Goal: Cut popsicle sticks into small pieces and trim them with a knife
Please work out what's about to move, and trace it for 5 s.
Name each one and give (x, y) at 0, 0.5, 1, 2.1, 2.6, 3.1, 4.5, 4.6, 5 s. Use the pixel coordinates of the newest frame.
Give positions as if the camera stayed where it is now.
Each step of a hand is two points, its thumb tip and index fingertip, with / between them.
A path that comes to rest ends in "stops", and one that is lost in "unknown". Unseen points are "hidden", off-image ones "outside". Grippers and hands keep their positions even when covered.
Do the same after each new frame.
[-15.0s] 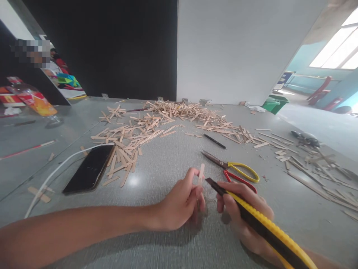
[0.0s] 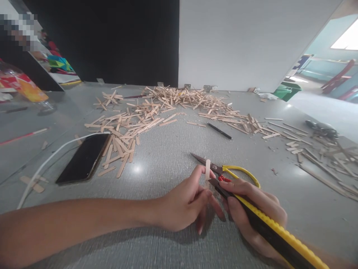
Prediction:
yellow and black utility knife: (267, 228) (266, 232) (254, 239) (273, 224) (277, 221) (276, 221) (267, 220) stops
wooden popsicle stick: (208, 173) (206, 175) (204, 174) (222, 182) (222, 186) (219, 184) (214, 187) stops
left hand: (221, 188)/(215, 188) (220, 194)/(212, 190) (215, 193)/(211, 189) (216, 192)/(224, 204) (222, 195)/(227, 207) (209, 191)/(218, 190) (198, 190)/(203, 197) (198, 190)/(202, 196) (206, 182)/(204, 194)
right hand: (228, 197)/(222, 192) (226, 197)/(218, 193) (220, 208)/(210, 199) (232, 182)/(226, 170) (230, 179)/(226, 175) (227, 177)/(223, 173) (223, 179)/(218, 176) stops

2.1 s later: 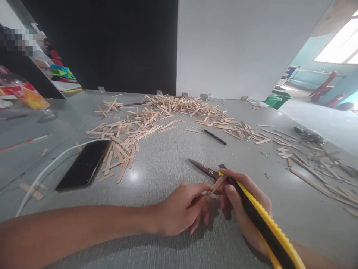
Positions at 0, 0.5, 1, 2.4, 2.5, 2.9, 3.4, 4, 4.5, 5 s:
yellow and black utility knife: (258, 220) (264, 217) (263, 218) (255, 218) (255, 218) (257, 219) (253, 220) (254, 221) (215, 227) (194, 232)
wooden popsicle stick: (217, 185) (217, 189) (215, 187) (210, 190) (210, 190) (211, 190) (212, 188) (200, 179) (189, 173) (193, 173)
left hand: (212, 195)/(220, 207) (217, 198)/(223, 209) (206, 194)/(214, 193) (196, 194)/(200, 200) (196, 194)/(200, 200) (202, 186)/(201, 197) (205, 193)/(208, 199) (202, 177)/(199, 177) (191, 170)/(194, 179) (201, 178)/(198, 174)
right hand: (226, 184)/(221, 174) (224, 182)/(221, 179) (222, 181)/(219, 176) (218, 183)/(214, 180) (218, 183)/(214, 180) (220, 182)/(216, 179) (221, 183)/(216, 179) (217, 188)/(213, 188) (217, 185)/(209, 166) (215, 186)/(204, 177)

